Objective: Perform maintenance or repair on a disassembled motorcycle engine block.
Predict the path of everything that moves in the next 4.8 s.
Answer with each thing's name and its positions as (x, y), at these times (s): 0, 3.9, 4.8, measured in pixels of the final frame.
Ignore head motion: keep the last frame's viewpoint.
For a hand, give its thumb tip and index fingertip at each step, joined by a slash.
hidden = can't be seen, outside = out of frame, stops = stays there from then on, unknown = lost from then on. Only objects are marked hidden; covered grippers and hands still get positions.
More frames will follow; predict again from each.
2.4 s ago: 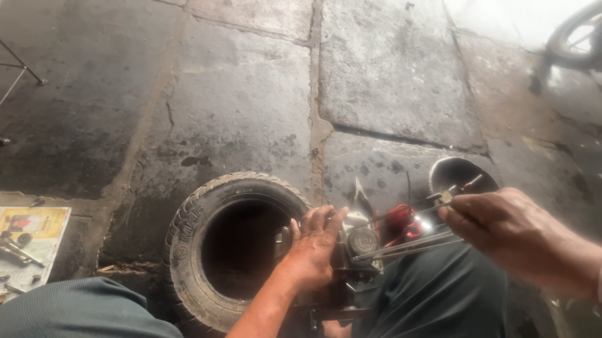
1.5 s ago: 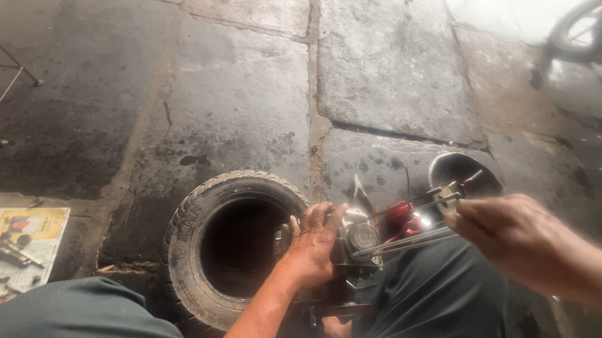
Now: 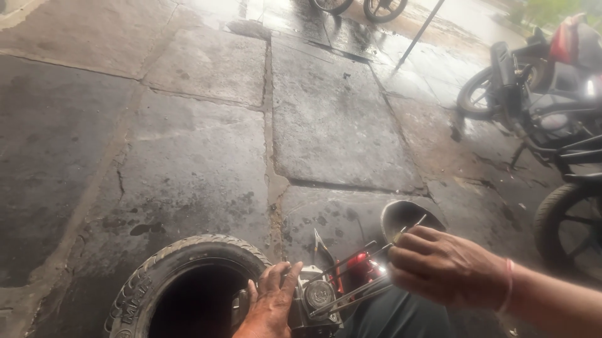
motorcycle engine block: (303, 302) hidden (298, 277)
long metal stud bolt: (353, 296) hidden (367, 263)
left hand: (285, 326)/(300, 265) (294, 264)/(297, 275) (380, 204)/(383, 203)
right hand: (396, 278)/(393, 270) (332, 293)/(323, 300) (403, 206)/(388, 219)

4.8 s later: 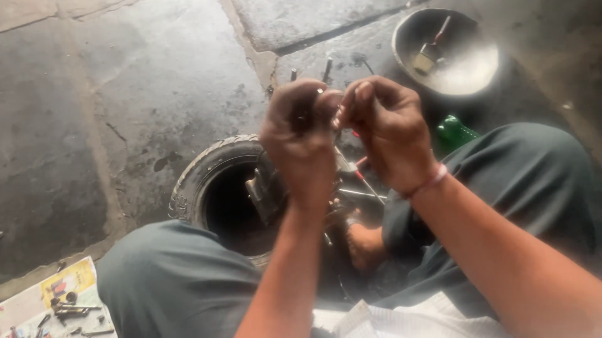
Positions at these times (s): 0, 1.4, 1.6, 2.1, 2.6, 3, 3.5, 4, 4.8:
motorcycle engine block: (277, 192) (356, 188) (361, 184) (356, 184) (360, 183) (361, 184) (363, 186) (361, 187) (374, 186)
long metal stud bolt: (340, 158) (357, 151) (354, 151) (360, 152) (361, 151) (366, 152) (367, 155) (370, 155) (371, 151)
left hand: (338, 93)/(338, 91) (327, 91)/(339, 109) (320, 94)/(325, 98) (322, 106)/(331, 125) (320, 94)/(332, 100) (347, 94)/(347, 101) (357, 98)/(369, 113) (346, 86)/(359, 116) (358, 104)/(359, 112)
right hand: (364, 84)/(352, 106) (366, 96)/(345, 111) (360, 96)/(343, 112) (371, 99)/(349, 112) (374, 97)/(353, 111) (390, 91)/(369, 109) (390, 101)/(366, 114) stops

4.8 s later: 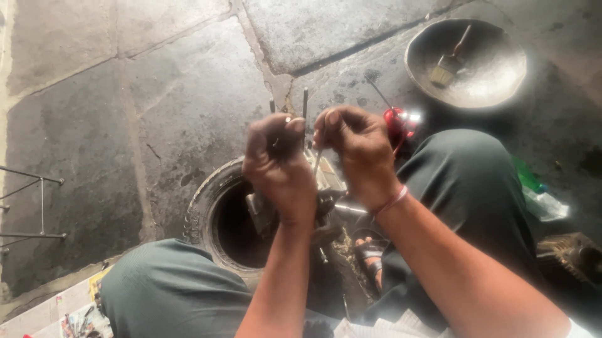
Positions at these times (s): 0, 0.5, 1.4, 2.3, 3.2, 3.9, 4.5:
motorcycle engine block: (318, 199) (302, 199) (298, 211) (293, 216) (267, 217) (272, 213) (272, 214)
long metal stud bolt: (317, 164) (317, 167) (315, 174) (336, 173) (366, 177) stops
left hand: (296, 121)/(296, 129) (277, 115)/(293, 129) (295, 126)/(310, 141) (288, 175)/(297, 158) (274, 183)/(292, 175) (281, 183)/(292, 169) (283, 182)/(294, 170)
right hand: (329, 114)/(317, 130) (332, 115)/(322, 132) (342, 119)/(331, 130) (383, 144)/(359, 127) (393, 144)/(404, 142) (420, 168)/(417, 151) (398, 154)/(415, 151)

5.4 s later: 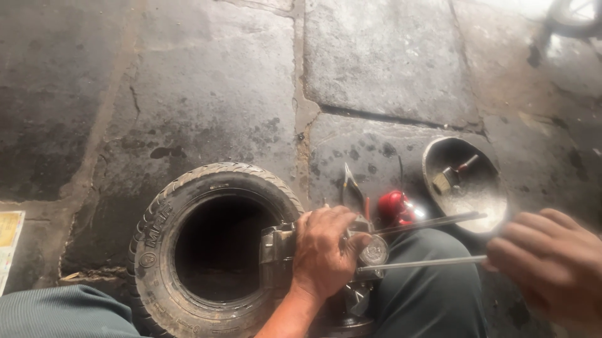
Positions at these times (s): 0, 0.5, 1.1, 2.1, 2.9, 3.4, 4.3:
right hand: (489, 268)/(495, 261) (493, 260)/(495, 263) (492, 262)/(493, 252) (484, 259)/(488, 246) (488, 253)/(494, 251) (491, 269)/(487, 253) (490, 251)/(494, 252)

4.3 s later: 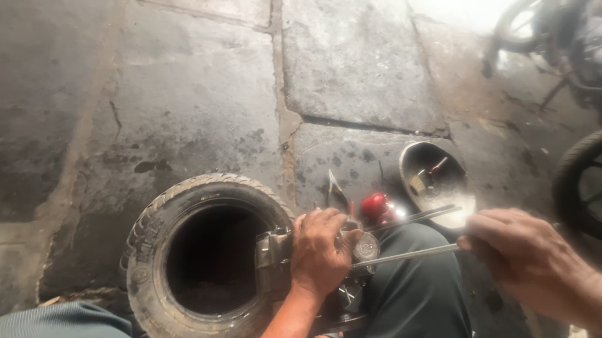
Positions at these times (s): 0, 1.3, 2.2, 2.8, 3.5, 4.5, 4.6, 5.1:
motorcycle engine block: (318, 261) (322, 247) (321, 248) (327, 247) (327, 232) (325, 231) (325, 231) (324, 244)
long metal stud bolt: (409, 255) (430, 244) (434, 242) (436, 242) (433, 242) (434, 239) (437, 240) (454, 243)
left hand: (361, 230)/(346, 216) (411, 250)/(421, 241) (420, 241)/(425, 240) (420, 245)/(429, 236) (421, 246)/(417, 243) (415, 242)/(421, 238) (414, 244)/(421, 241) (438, 250)/(434, 246)
right hand: (468, 241)/(471, 243) (442, 237)/(461, 240) (444, 233)/(458, 239) (463, 250)/(459, 236) (459, 251)/(465, 239) (452, 239)/(463, 232) (448, 249)/(457, 240) (459, 256)/(464, 237)

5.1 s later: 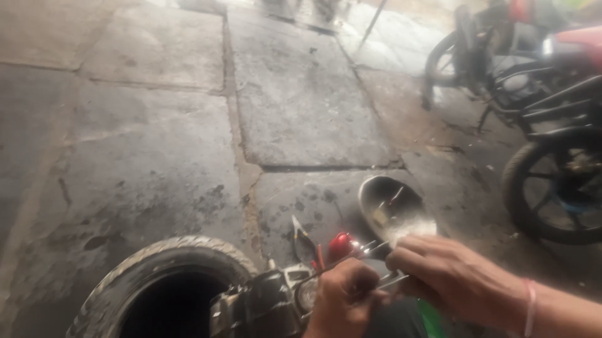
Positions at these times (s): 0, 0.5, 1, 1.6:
long metal stud bolt: (393, 280) (357, 290) (364, 285) (354, 293)
left hand: (382, 288)/(378, 285) (374, 281)/(382, 274) (387, 278)/(389, 278) (376, 283)/(384, 280)
right hand: (396, 294)/(398, 273) (418, 276)/(404, 267) (411, 278)/(411, 268) (408, 274)/(406, 267)

